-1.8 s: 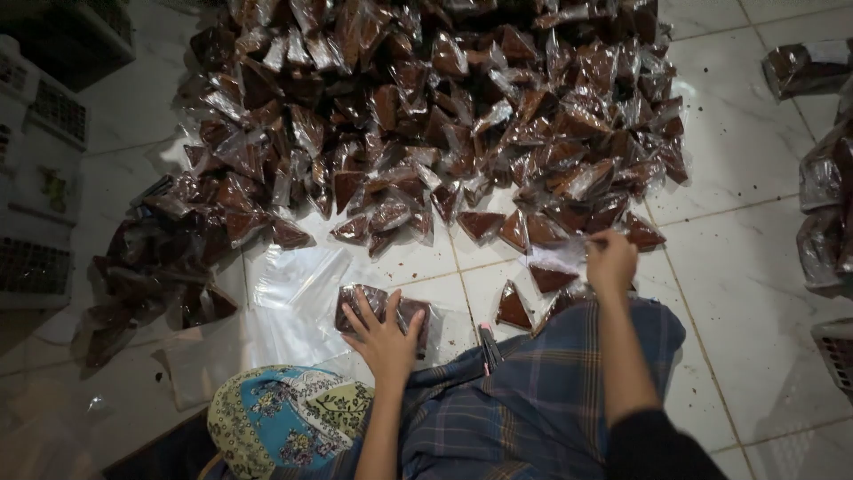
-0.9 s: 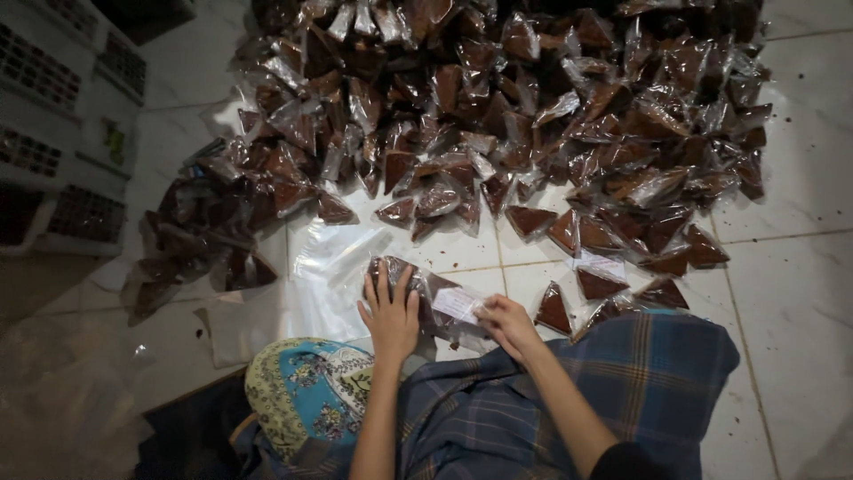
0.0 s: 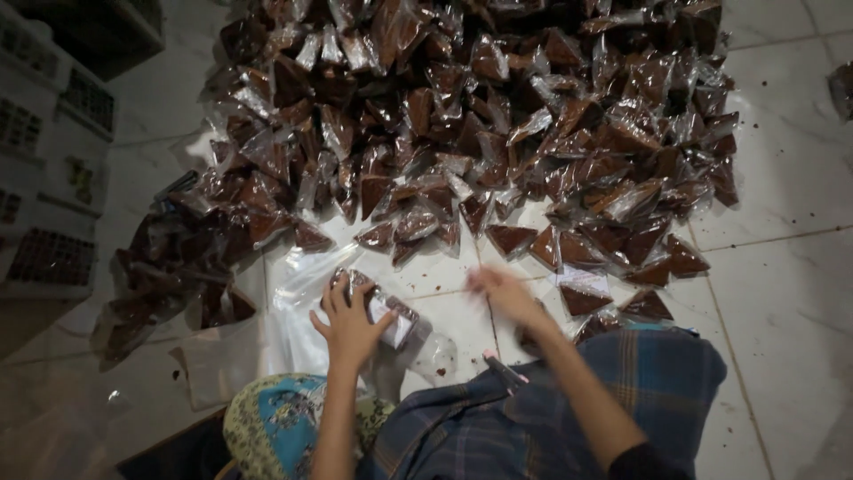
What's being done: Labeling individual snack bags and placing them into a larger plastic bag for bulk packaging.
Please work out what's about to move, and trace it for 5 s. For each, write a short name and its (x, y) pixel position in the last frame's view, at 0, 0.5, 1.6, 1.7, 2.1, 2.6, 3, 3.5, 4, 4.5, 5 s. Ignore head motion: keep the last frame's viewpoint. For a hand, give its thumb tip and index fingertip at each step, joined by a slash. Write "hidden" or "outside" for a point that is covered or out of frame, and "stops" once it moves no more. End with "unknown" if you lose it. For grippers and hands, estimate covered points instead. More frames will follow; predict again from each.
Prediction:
clear bulk bag of snacks: (386, 320) (369, 321) (382, 322) (389, 319) (400, 315) (390, 327) (384, 319) (377, 312) (364, 312) (365, 321) (417, 335)
white paper label: (396, 329) (373, 326) (386, 325) (391, 320) (403, 315) (396, 330) (389, 318) (381, 311) (366, 312) (365, 322) hidden
wrapped triangular brown snack: (509, 240) (503, 270) (439, 354) (444, 335) hidden hidden hidden hidden hidden hidden hidden
wrapped triangular brown snack: (417, 227) (418, 259) hidden hidden hidden hidden hidden hidden hidden hidden hidden
left hand: (396, 316)/(372, 288) (428, 262)/(418, 244) (428, 359)/(426, 353) (435, 356)/(431, 350) (453, 345)/(451, 345) (456, 359)/(455, 357) (434, 364)/(426, 370) (428, 358)/(421, 362) (438, 365)/(426, 357) (407, 341)/(408, 343) (420, 383)/(369, 328)
right hand: (469, 271)/(461, 288) (487, 282)/(506, 248) (438, 347)/(430, 337) (458, 323)/(448, 317) (463, 316)/(467, 313) (450, 354)/(449, 338) (450, 354)/(451, 341) (448, 358)/(445, 340) (440, 373)/(417, 341) (479, 318)/(429, 325) (396, 374)/(401, 360)

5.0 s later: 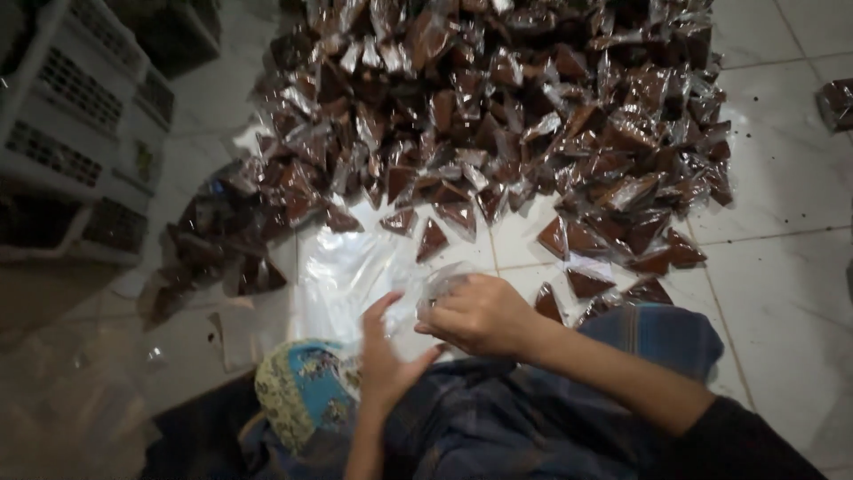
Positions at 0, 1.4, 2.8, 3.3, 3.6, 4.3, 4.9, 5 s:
clear bulk bag of snacks: (443, 293) (494, 355) (500, 352) (494, 341) (493, 343) hidden hidden hidden
pink and black stapler: hidden hidden (521, 313) (524, 299) (531, 298) (486, 324) (482, 330) (482, 330)
bunch of wrapped brown snacks: hidden hidden (623, 198) (623, 198) (623, 198) (623, 198) (593, 178) (546, 198)
left hand: (439, 348)/(395, 295) (502, 369)/(494, 354) (491, 344)/(485, 340) (491, 337)/(489, 322) (498, 343)/(494, 329) (408, 464)/(399, 398) (417, 319)/(416, 312) (419, 319)/(415, 314)
right hand: (423, 326)/(428, 314) (514, 364)/(513, 354) (526, 293)/(511, 295) (511, 290)/(509, 303) (513, 293)/(514, 318) (478, 323)/(494, 308) (642, 132)/(642, 143) (589, 131)/(611, 149)

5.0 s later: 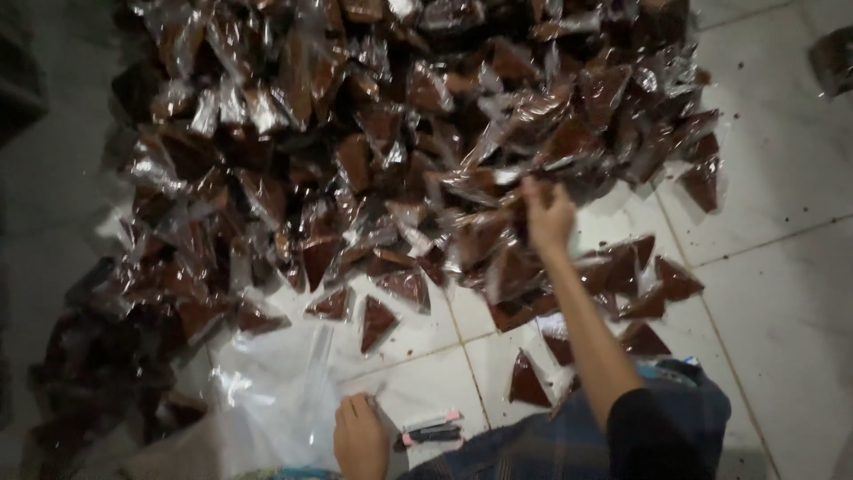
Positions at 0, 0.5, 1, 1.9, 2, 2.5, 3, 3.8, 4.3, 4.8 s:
clear bulk bag of snacks: (287, 407) (317, 372) (305, 390) (325, 387) (331, 387) (339, 397) (370, 421) (381, 411) (384, 401) (379, 380)
bunch of wrapped brown snacks: (500, 240) (493, 269) (493, 269) (493, 269) (493, 269) (493, 269) hidden hidden hidden hidden
wrapped triangular brown snack: hidden (453, 375) (459, 370) (424, 362) (428, 363) (398, 398) (400, 432) (369, 393) (361, 384) (356, 372)
wrapped triangular brown snack: hidden (365, 322) (365, 322) (365, 322) (365, 322) (365, 322) (372, 324) (424, 397) (401, 399) hidden
left hand: (371, 407)/(366, 402) (363, 378)/(340, 409) (381, 377)/(378, 366) (385, 389)/(378, 404) (407, 402)/(384, 402) (387, 428)/(385, 423) (387, 350)/(376, 318) (405, 402)/(379, 373) (409, 412)/(374, 371) (446, 369)/(423, 352)
right hand: (529, 179)/(561, 185) (404, 433)/(416, 382) (445, 380)/(464, 353) (412, 380)/(430, 329) (417, 382)/(433, 333) (406, 388)/(396, 391) (463, 345)/(472, 327) (423, 415)/(421, 376) (423, 398)/(413, 384) (472, 361)/(481, 331)

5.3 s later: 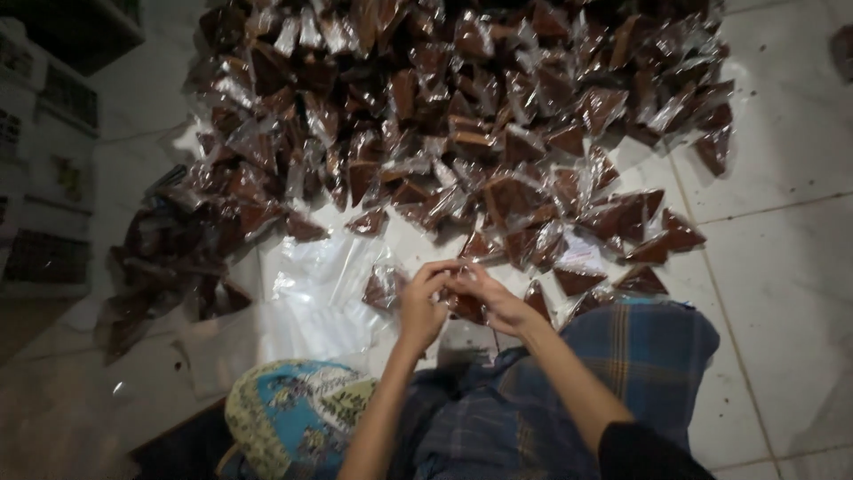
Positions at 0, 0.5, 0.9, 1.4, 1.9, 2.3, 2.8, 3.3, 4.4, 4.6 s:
clear bulk bag of snacks: (397, 296) (400, 293) (399, 300) (409, 317) (395, 319) (395, 319) (395, 319) (391, 310) (374, 283) (390, 269)
wrapped triangular brown snack: (465, 304) (463, 329) (432, 311) hidden hidden hidden hidden hidden hidden hidden
wrapped triangular brown snack: hidden (480, 245) (480, 245) (480, 245) (477, 260) (476, 262) (461, 288) (465, 291) hidden hidden
wrapped triangular brown snack: hidden hidden hidden (420, 213) (426, 223) (419, 255) (401, 307) hidden hidden hidden
left hand: (454, 295)/(462, 291) (424, 334)/(419, 320) (439, 324)/(435, 325) (417, 298)/(379, 271) (450, 235)/(429, 202) (416, 265)/(408, 260) (403, 326)/(398, 302) (433, 332)/(416, 295) (409, 324)/(400, 304) (410, 313)/(411, 303)
right hand: (457, 283)/(457, 262) (461, 330)/(446, 307) (434, 307)/(428, 309) (435, 325)/(423, 311) (446, 288)/(461, 253) (460, 274)/(480, 239) (469, 285)/(462, 282) (473, 311)/(464, 273) (434, 305)/(432, 307) (452, 318)/(452, 317)

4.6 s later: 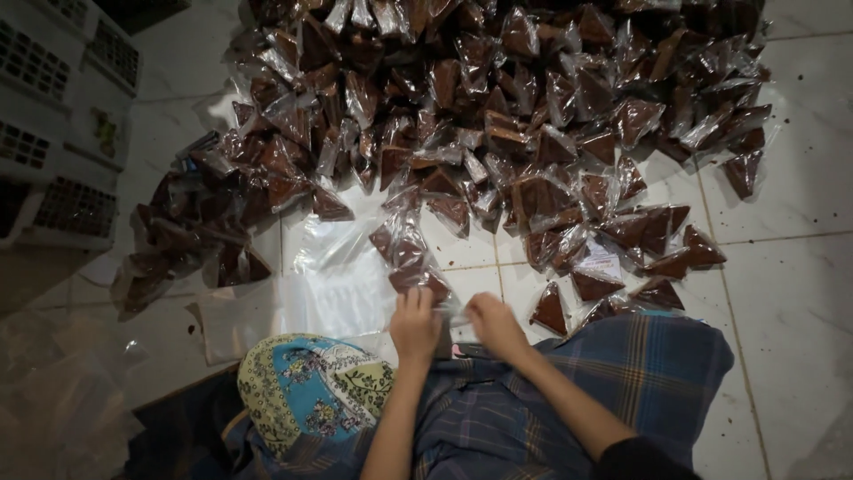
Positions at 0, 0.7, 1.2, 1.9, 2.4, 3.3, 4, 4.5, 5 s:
clear bulk bag of snacks: (413, 264) (434, 288) (447, 288) (444, 297) (442, 296) (438, 295) (439, 295) (432, 290) (430, 284)
white paper label: hidden hidden hidden (602, 274) (593, 265) (592, 267) (605, 259) (522, 319) (480, 298)
left hand: (426, 310)/(429, 299) (386, 241)/(384, 252) (473, 284)/(444, 255) (471, 299)/(437, 265) (469, 298)/(434, 266) (469, 294)/(433, 264) (467, 295)/(430, 265) (460, 285)/(425, 257) (423, 272)/(414, 253)
right hand: (469, 318)/(469, 317) (483, 280)/(478, 286) (451, 323)/(475, 289) (600, 242)/(618, 240) (618, 270)/(615, 263) (616, 268)/(621, 258) (614, 269)/(639, 262) (545, 314)/(538, 316) (490, 304)/(492, 297)

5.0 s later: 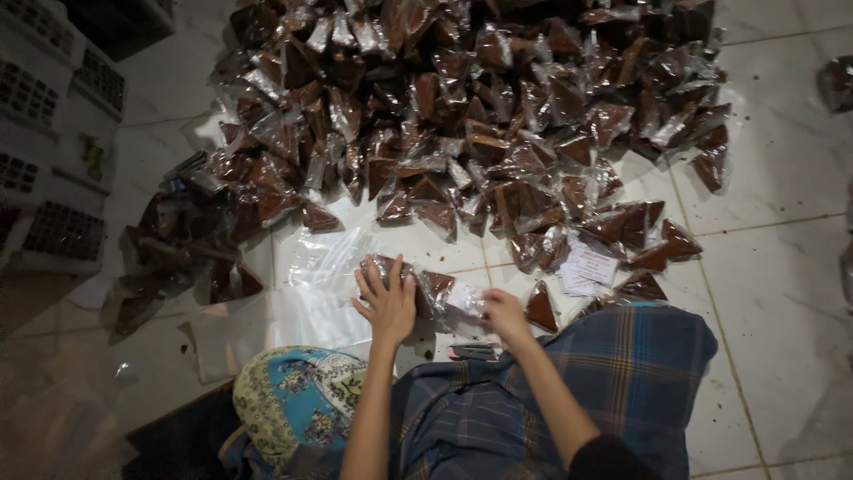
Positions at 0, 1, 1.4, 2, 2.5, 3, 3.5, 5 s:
clear bulk bag of snacks: (416, 287) (414, 290) (409, 295) (381, 277) (389, 281) (400, 285) (404, 285) (474, 338)
white paper label: (467, 299) (441, 297) (416, 300) (401, 300) (397, 285) (412, 289) (416, 279) hidden
wrapped triangular brown snack: hidden (439, 216) (439, 216) (421, 237) hidden hidden hidden hidden
wrapped triangular brown snack: hidden hidden (531, 249) (486, 237) (477, 276) (455, 323) hidden hidden
left hand: (409, 275)/(400, 256) (417, 278)/(399, 256) (424, 286)/(400, 255) (441, 232)/(422, 230) (429, 314)/(440, 278) (443, 328)/(439, 327) (494, 336)/(491, 336) (447, 324)/(446, 338)
right hand: (477, 305)/(478, 298) (455, 305)/(456, 295) (437, 297)/(431, 307) (472, 239)/(483, 237) (464, 285)/(481, 250) (449, 304)/(450, 304) (450, 312)/(449, 300) (508, 328)/(513, 340)

